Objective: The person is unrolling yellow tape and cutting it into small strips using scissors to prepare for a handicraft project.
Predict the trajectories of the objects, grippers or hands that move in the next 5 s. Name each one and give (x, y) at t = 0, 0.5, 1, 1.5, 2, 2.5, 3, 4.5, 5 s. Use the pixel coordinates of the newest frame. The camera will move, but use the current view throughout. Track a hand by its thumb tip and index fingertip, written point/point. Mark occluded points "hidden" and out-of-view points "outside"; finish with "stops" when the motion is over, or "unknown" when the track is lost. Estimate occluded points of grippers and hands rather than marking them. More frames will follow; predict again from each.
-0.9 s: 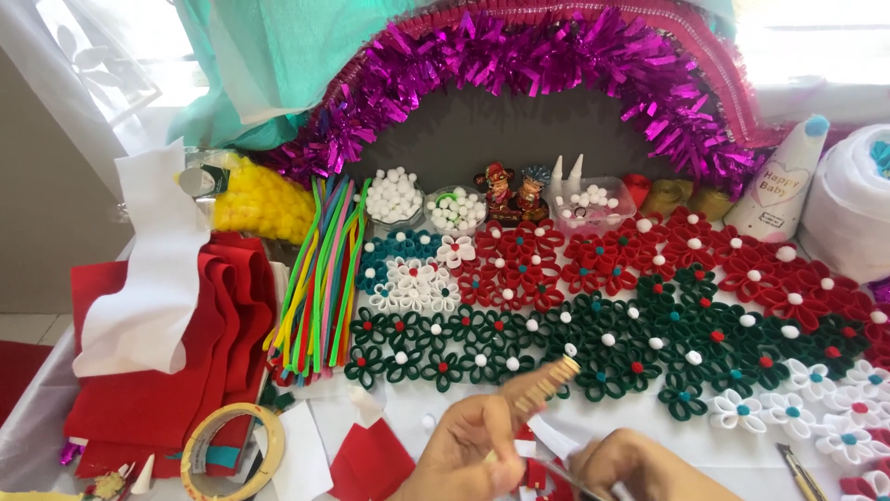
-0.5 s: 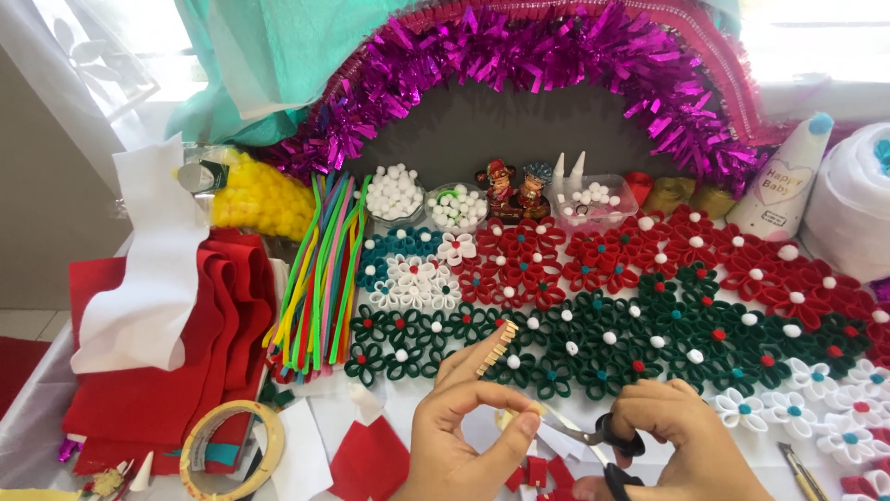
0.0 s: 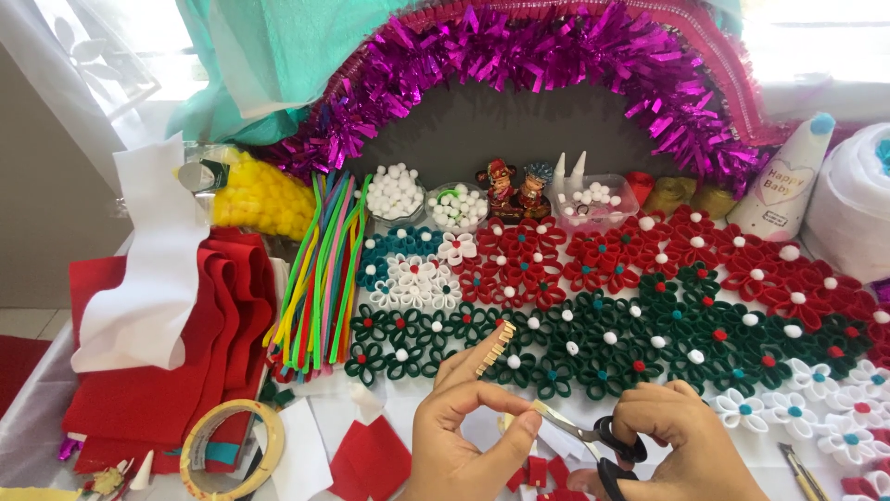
black-handled scissors: (592, 438) (591, 434) (621, 432) (584, 452) (577, 455) (575, 463) (599, 485) outside outside
small crumpled piece of yellow tape: (509, 420) (508, 418) (506, 417) (490, 462) (497, 471) (488, 462) (484, 452) (213, 413) (217, 422)
row of small cut yellow tape strips: (495, 349) (493, 348) (499, 351) (545, 377) (558, 388) (556, 389) (542, 370) hidden hidden
left hand: (533, 414)/(529, 413) (532, 410)/(528, 413) (531, 408)/(524, 412) (507, 479)/(510, 463) (512, 485)/(514, 476) (506, 476)/(502, 467) (489, 471)/(501, 445) (216, 413)/(214, 430) (220, 432)/(219, 439)
right hand: (574, 478)/(639, 459) (570, 475)/(639, 458) (579, 449)/(663, 446) (566, 494)/(638, 470) (563, 497)/(635, 473) (582, 489)/(590, 492) outside/(615, 486) outside outside

